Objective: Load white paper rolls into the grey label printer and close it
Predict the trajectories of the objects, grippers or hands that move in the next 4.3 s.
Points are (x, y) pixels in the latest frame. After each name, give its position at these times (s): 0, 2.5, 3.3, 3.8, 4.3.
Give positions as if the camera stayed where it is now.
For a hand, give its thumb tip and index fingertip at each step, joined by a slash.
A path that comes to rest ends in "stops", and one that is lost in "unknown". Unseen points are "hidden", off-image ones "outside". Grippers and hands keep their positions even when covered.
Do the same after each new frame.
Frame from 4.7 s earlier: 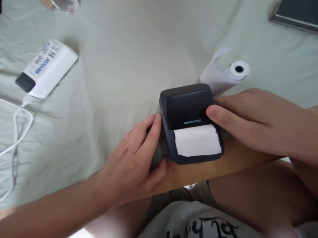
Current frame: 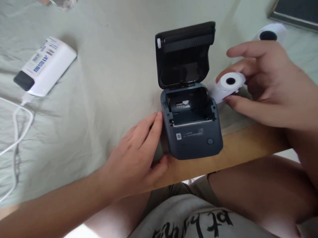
thicker white paper roll with narrow core: (226, 87) (199, 137) (197, 135) (197, 135) (192, 115)
left hand: (159, 149)/(167, 109) (158, 151)/(186, 142) (160, 150)/(168, 109) (158, 147)/(162, 108) (159, 149)/(168, 107)
right hand: (222, 105)/(214, 58) (239, 69)/(207, 64) (204, 100)/(196, 68) (199, 130)/(183, 83) (206, 93)/(201, 69)

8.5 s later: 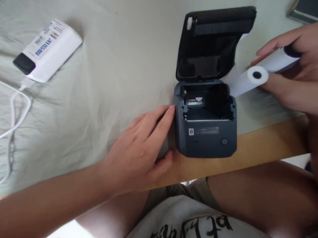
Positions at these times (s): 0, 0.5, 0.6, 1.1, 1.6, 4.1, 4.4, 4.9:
thin white paper roll with wide black core: hidden hidden hidden (229, 88) (210, 91) (211, 132) stops
left hand: (163, 143)/(180, 108) (162, 145)/(180, 106) (163, 145)/(179, 106) (166, 146)/(181, 105) (164, 145)/(180, 104) (164, 146)/(180, 103) (176, 152)/(180, 103) (174, 153)/(183, 102)

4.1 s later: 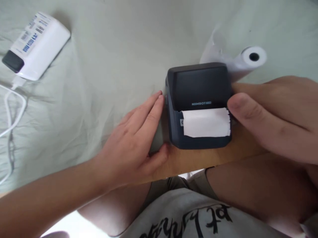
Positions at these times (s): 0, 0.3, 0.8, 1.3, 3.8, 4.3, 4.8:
left hand: (159, 141)/(172, 94) (171, 146)/(172, 94) (168, 146)/(171, 91) (173, 150)/(176, 83) (164, 152)/(172, 105) (165, 148)/(170, 107) (168, 151)/(172, 103)
right hand: (222, 102)/(226, 118) (222, 95)/(218, 120) (211, 103)/(221, 122) (221, 101)/(208, 113) unknown

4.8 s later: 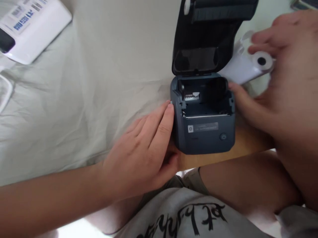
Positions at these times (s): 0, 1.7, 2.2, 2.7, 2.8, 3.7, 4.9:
thicker white paper roll with narrow core: (248, 67) (249, 78) (229, 82) (208, 88) (204, 97) (206, 132) (210, 132)
left hand: (171, 150)/(181, 104) (168, 152)/(182, 102) (167, 151)/(182, 102) (170, 150)/(180, 101) (172, 152)/(180, 103) (164, 148)/(198, 141) (163, 147)/(189, 116)
right hand: (227, 87)/(245, 36) (227, 97)/(232, 57) unknown

